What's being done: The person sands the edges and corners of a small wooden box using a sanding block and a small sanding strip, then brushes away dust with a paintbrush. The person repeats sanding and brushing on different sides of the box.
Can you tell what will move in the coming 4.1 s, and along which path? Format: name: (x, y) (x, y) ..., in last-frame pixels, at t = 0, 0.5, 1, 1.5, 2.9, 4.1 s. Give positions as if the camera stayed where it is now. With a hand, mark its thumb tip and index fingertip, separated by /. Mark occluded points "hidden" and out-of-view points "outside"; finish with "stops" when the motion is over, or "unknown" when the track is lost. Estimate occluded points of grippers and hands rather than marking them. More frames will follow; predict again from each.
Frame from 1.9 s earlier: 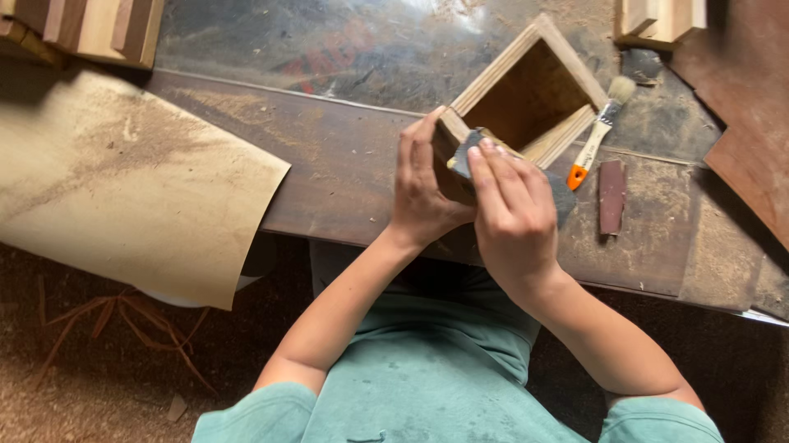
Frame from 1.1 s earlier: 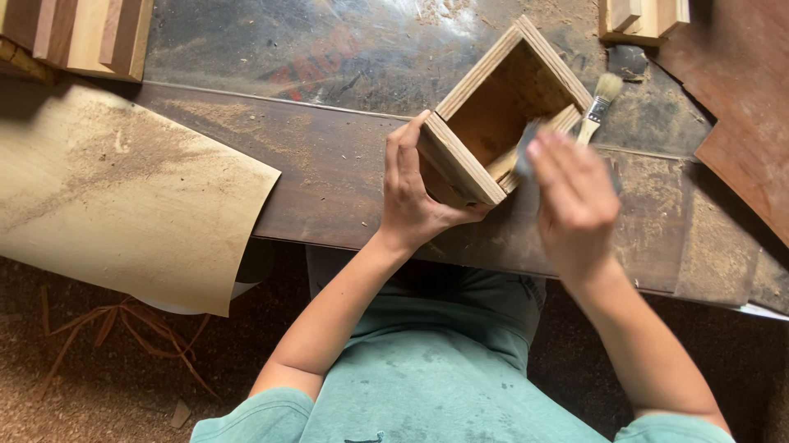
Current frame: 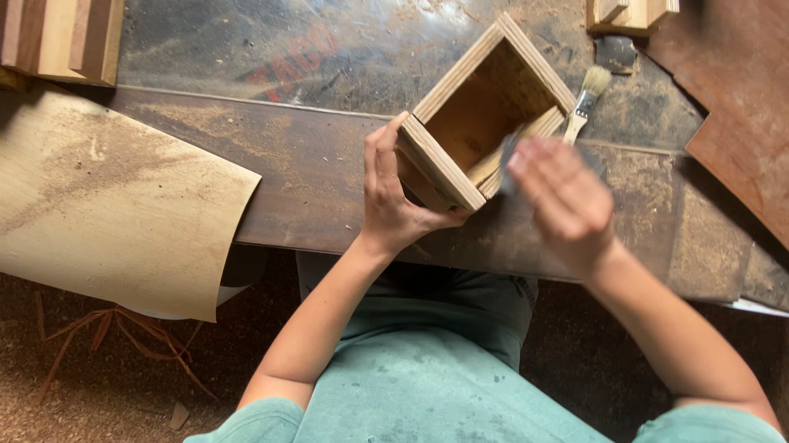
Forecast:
dark grey sanding block: (550, 166) (549, 166) (540, 162) (538, 180) (556, 152) (623, 146)
right hand: (515, 164)/(507, 153) (525, 180)/(508, 156) (508, 171)/(493, 151) (513, 190)/(492, 173) (541, 158)/(533, 142) (529, 155)/(518, 151)

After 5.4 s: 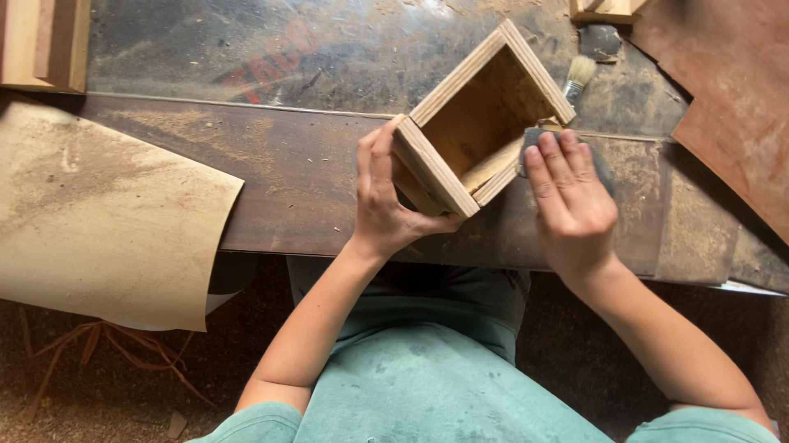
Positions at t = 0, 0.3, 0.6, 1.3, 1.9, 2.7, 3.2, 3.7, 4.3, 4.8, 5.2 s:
small open plywood box: (483, 119) (486, 120) (483, 119) (479, 124) (470, 118) (462, 107) (464, 112) (478, 97) (489, 83) (486, 60) (487, 49)
dark grey sanding block: (565, 161) (553, 171) (525, 193) (566, 161) (525, 183) (651, 158) (617, 187) (645, 175) (652, 158) stops
paintbrush with orange-tipped handle: (570, 98) (570, 98) (570, 98) (570, 98) (570, 98) (570, 98) (570, 98) (570, 98) (577, 68) (605, 110) (613, 108)
left hand: (466, 213)/(396, 119) (466, 213)/(398, 120) (465, 216)/(397, 117) (463, 209)/(400, 117) (468, 200)/(393, 112) (460, 192)/(402, 112) (458, 197)/(407, 118) (471, 182)/(392, 95) (483, 167)/(397, 83) (470, 162)/(400, 61) (475, 155)/(394, 45)
right hand: (541, 170)/(533, 147) (525, 180)/(516, 160) (505, 210)/(484, 193) (529, 178)/(522, 149) (496, 184)/(498, 150) (628, 117)/(627, 91) (596, 188)/(605, 153) (617, 179)/(618, 156) (533, 103)/(560, 109) (611, 127)/(615, 111) (645, 139)/(654, 101)

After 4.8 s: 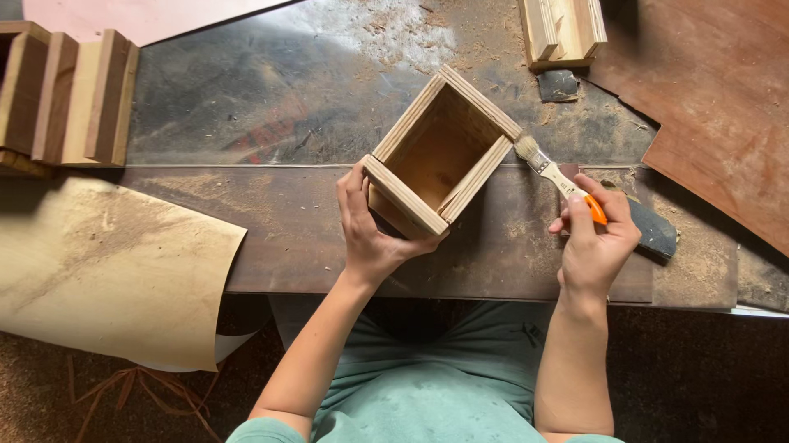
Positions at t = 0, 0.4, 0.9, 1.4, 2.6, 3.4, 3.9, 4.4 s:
paintbrush with orange-tipped handle: (561, 181) (543, 186) (523, 246) (553, 187) (458, 200) (462, 202) (532, 253) (420, 169)
left hand: (444, 236)/(368, 162) (446, 230)/(363, 151) (446, 235)/(358, 153) (447, 234)/(358, 152) (445, 237)/(358, 157) (446, 242)/(357, 154) (449, 238)/(348, 151) (448, 237)/(357, 153)
right hand: (573, 194)/(575, 180) (579, 211)/(588, 176) (587, 270)/(570, 248) (598, 203)/(589, 195) (492, 185)/(479, 188) (490, 188)/(486, 189) (573, 243)/(563, 245) (441, 165)/(440, 165)

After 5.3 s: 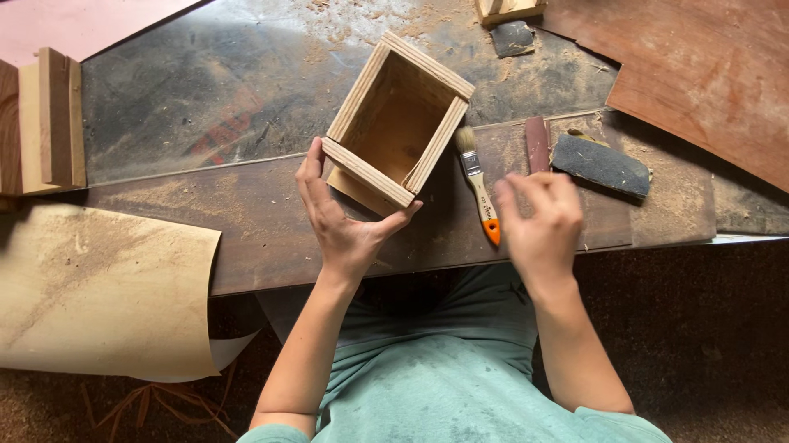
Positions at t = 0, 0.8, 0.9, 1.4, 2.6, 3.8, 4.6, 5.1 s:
small open plywood box: (397, 123) (392, 120) (389, 119) (382, 116) (386, 114) (374, 126) stops
maroon sandpaper strip: (538, 148) (407, 183) (371, 175) (351, 167) (355, 180) (384, 209) (381, 235) (389, 242)
left hand: (420, 208)/(318, 141) (419, 208)/(311, 141) (419, 211)/(311, 141) (414, 202)/(309, 141) (411, 203)/(312, 143) (376, 228)/(372, 198) (376, 228)/(376, 213) (387, 234)/(394, 219)
right hand: (499, 185)/(512, 174) (438, 188)/(417, 147) (408, 182)/(373, 140) (380, 190)/(362, 167) (379, 212)/(368, 172) (400, 230)/(393, 190) (392, 244)/(405, 238) (387, 252)/(408, 251)

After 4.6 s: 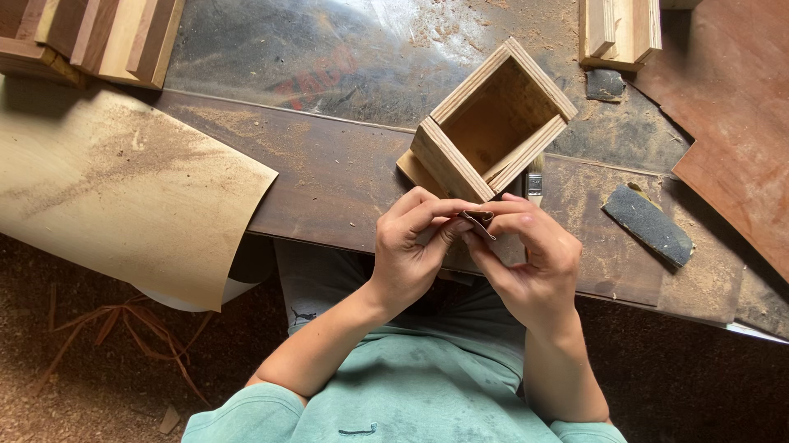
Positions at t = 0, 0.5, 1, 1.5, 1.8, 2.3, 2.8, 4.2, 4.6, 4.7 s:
small open plywood box: (491, 123) (491, 123) (491, 123) (491, 123) (491, 123) (491, 123) (491, 123) (487, 103) stops
maroon sandpaper strip: (476, 224) (480, 233) (484, 236) (481, 247) (489, 235) (495, 226) (491, 172) (492, 172) (486, 167) (496, 182)
left hand: (465, 218)/(473, 203) (467, 226)/(476, 215) (467, 232)/(473, 223) (467, 240)/(474, 231) (472, 232)/(476, 221) (476, 225)/(474, 213) (491, 230)/(417, 120) (498, 205)/(433, 114) (496, 209)/(432, 126) (496, 208)/(430, 126)
right hand: (470, 237)/(489, 234) (468, 242)/(494, 246) (476, 239)/(506, 237) (470, 249)/(498, 247) (480, 243)/(502, 242) (488, 232)/(499, 229) (475, 171)/(495, 165) (470, 170)/(489, 165) (468, 165)/(488, 165) (475, 177)/(497, 177)

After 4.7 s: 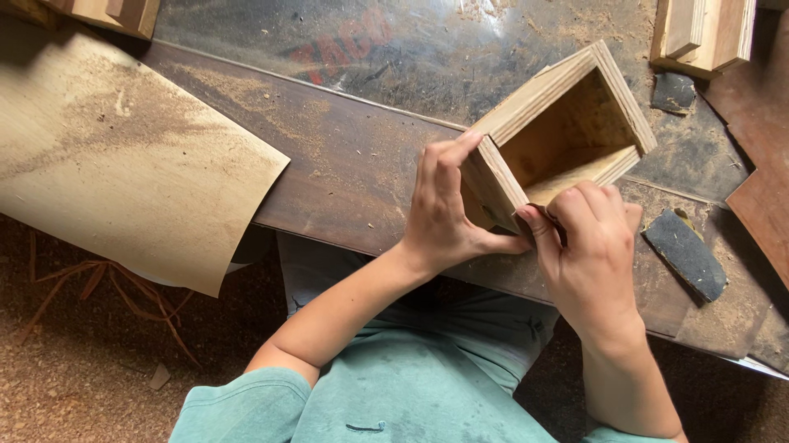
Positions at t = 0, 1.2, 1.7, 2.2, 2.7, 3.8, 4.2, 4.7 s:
small open plywood box: (558, 135) (553, 132) (558, 131) (555, 130) (547, 133) (570, 154) (577, 156) (574, 168)
maroon sandpaper strip: (541, 215) (486, 169) (535, 199) (525, 156) (524, 161) (557, 204) (532, 187) (507, 171)
left hand: (532, 239)/(473, 138) (526, 219)/(451, 130) (534, 238)/(469, 131) (534, 240)/(469, 131) (534, 237)/(470, 130) (527, 243)/(468, 139) (532, 243)/(469, 143) (531, 252)/(468, 150)
right hand: (516, 204)/(543, 209) (470, 163)/(488, 164) (511, 200)/(540, 192) (491, 152)/(518, 147) (489, 155)/(510, 143) (528, 204)/(546, 199) (503, 189)/(519, 179) (485, 164)/(499, 162)

